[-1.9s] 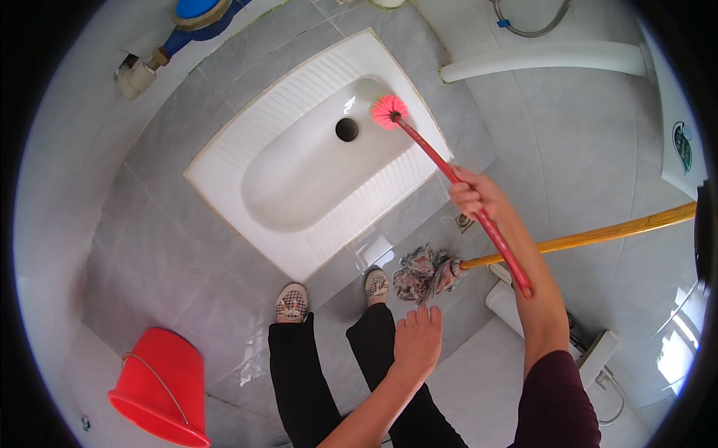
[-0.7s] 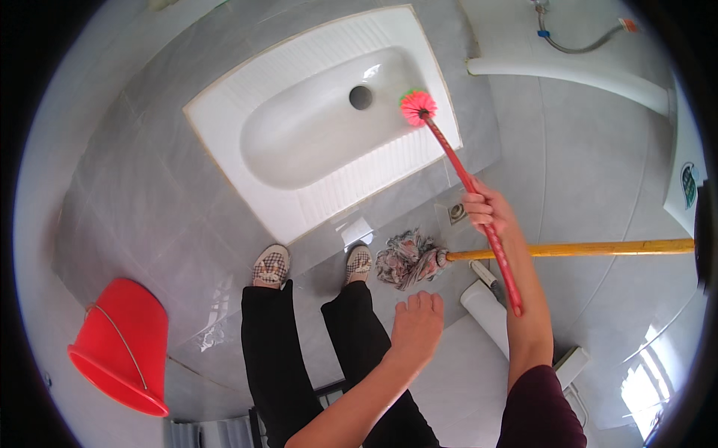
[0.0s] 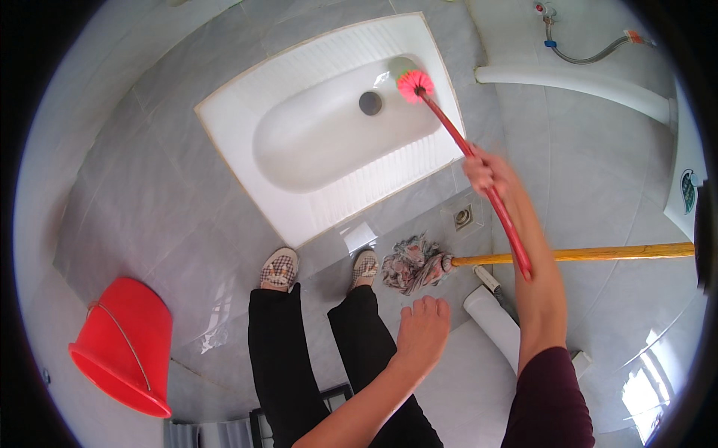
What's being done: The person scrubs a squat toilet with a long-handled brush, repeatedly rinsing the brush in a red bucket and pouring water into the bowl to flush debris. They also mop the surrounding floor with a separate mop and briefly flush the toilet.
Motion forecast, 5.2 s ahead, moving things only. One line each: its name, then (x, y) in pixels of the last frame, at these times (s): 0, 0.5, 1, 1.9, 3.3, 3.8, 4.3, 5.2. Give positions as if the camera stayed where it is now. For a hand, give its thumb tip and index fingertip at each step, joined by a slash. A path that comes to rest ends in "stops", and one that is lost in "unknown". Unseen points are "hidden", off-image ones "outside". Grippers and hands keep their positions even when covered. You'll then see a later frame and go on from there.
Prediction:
red long-handled toilet brush: (473, 158) (489, 166) (510, 194) (484, 185) (426, 258) (427, 244) (441, 257) (455, 215)
left hand: (434, 322)/(438, 307) (438, 322)/(441, 303) (438, 317)/(442, 300) (443, 323)/(447, 306) (446, 273)/(447, 275) (451, 274)/(454, 269) (472, 291)/(472, 290) (445, 298)/(435, 280)
right hand: (471, 142)/(472, 150) (490, 153)/(487, 156) (514, 199)/(509, 185) (490, 192)/(481, 172) unknown

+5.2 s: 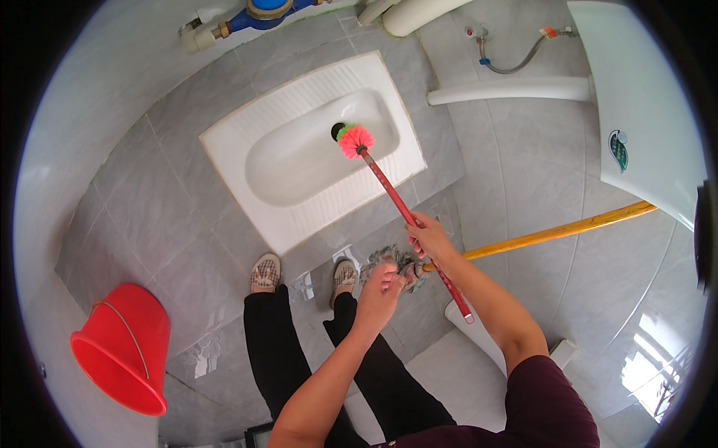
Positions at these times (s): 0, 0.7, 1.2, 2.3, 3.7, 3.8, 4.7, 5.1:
red long-handled toilet brush: (406, 214) (367, 233) (378, 238) (389, 244) (401, 167) (412, 185) (323, 214) (417, 179)
left hand: (403, 279)/(394, 267) (401, 271)/(398, 265) (400, 268)/(399, 267) (415, 274)/(413, 272) (383, 276)/(374, 265) (380, 274)/(371, 264) (362, 260)/(343, 243) (363, 266)/(344, 245)
right hand: (406, 228)/(404, 222) (659, 185)/(687, 162) unknown

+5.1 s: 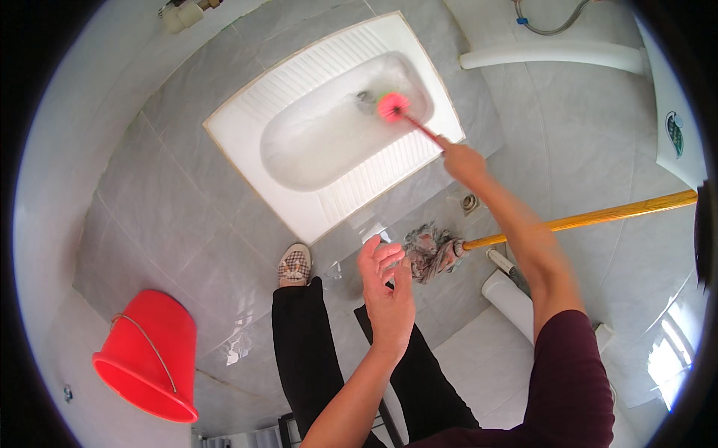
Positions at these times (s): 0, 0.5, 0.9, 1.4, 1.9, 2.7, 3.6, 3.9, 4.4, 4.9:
red long-handled toilet brush: (454, 151) (482, 139) (480, 170) (459, 165) (430, 175) (399, 175) (440, 297) (446, 334) (391, 377) (343, 388)
left hand: (406, 262)/(381, 238) (399, 258)/(375, 237) (405, 253)/(383, 234) (418, 258)/(401, 238) (419, 256)/(399, 237) (417, 240)/(399, 216) (326, 374)/(314, 367) (191, 415)/(180, 411) (166, 331)/(158, 319) (135, 374)/(126, 361)
right hand: (445, 161)/(433, 142) (485, 139)/(474, 127) (481, 172)/(479, 159) (460, 164)/(454, 151) (436, 185)/(423, 165) (408, 187)/(404, 170) (442, 303)/(436, 294) (448, 340)/(444, 330) (391, 395)/(393, 382) (343, 401)/(345, 385)

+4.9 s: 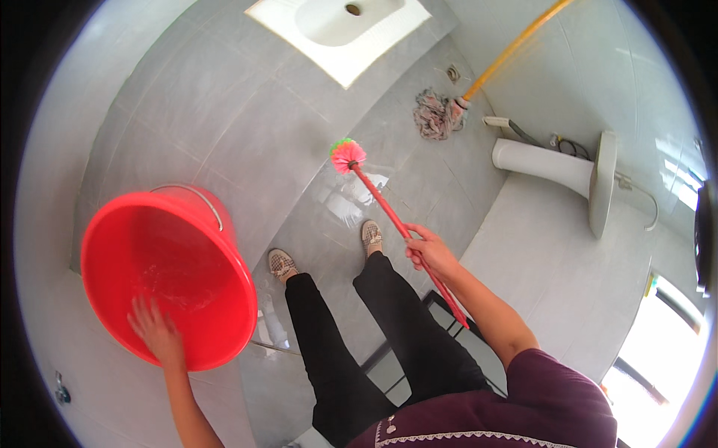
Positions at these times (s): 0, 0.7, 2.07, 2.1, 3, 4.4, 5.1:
red long-handled toilet brush: (403, 228) (408, 282) (356, 286) (356, 287) (396, 325) (421, 312) (427, 291)
red plastic bucket: (171, 277) (159, 268) (306, 217) (306, 216) (236, 182) (213, 177) (201, 201)
left hand: (162, 317)/(149, 296) (140, 334)/(124, 321) (316, 228)/(300, 194) (316, 226)/(300, 193) (187, 199)/(168, 172) (155, 220)/(139, 193) (155, 248)/(132, 235)
right hand: (408, 241)/(403, 228) (409, 289)/(405, 282) (357, 299)/(357, 283) (357, 299)/(357, 283) (395, 340)/(397, 330) (417, 324)/(422, 316) (422, 304)/(428, 296)

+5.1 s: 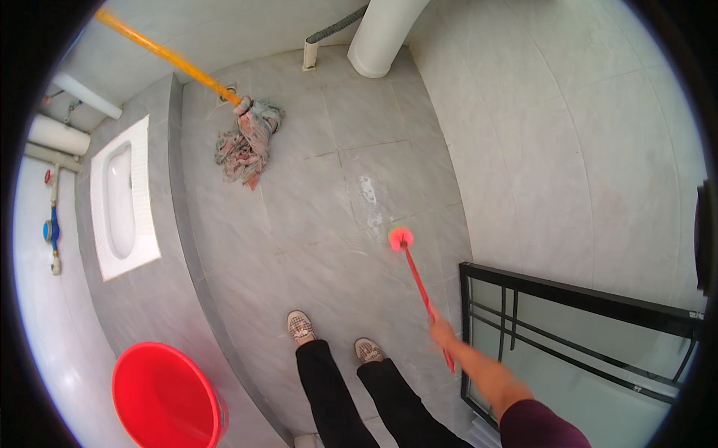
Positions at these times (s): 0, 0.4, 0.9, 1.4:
red long-handled toilet brush: (425, 298) (418, 285) (448, 294) (456, 281)
red plastic bucket: (168, 400) (165, 400) (172, 368) (230, 278)
left hand: (156, 441)/(147, 440) (152, 433)/(142, 430) (154, 418)/(139, 408) (188, 341)/(174, 332)
right hand: (429, 318)/(431, 301) (422, 303)/(423, 289) (454, 314)/(453, 302) (462, 303)/(462, 290)

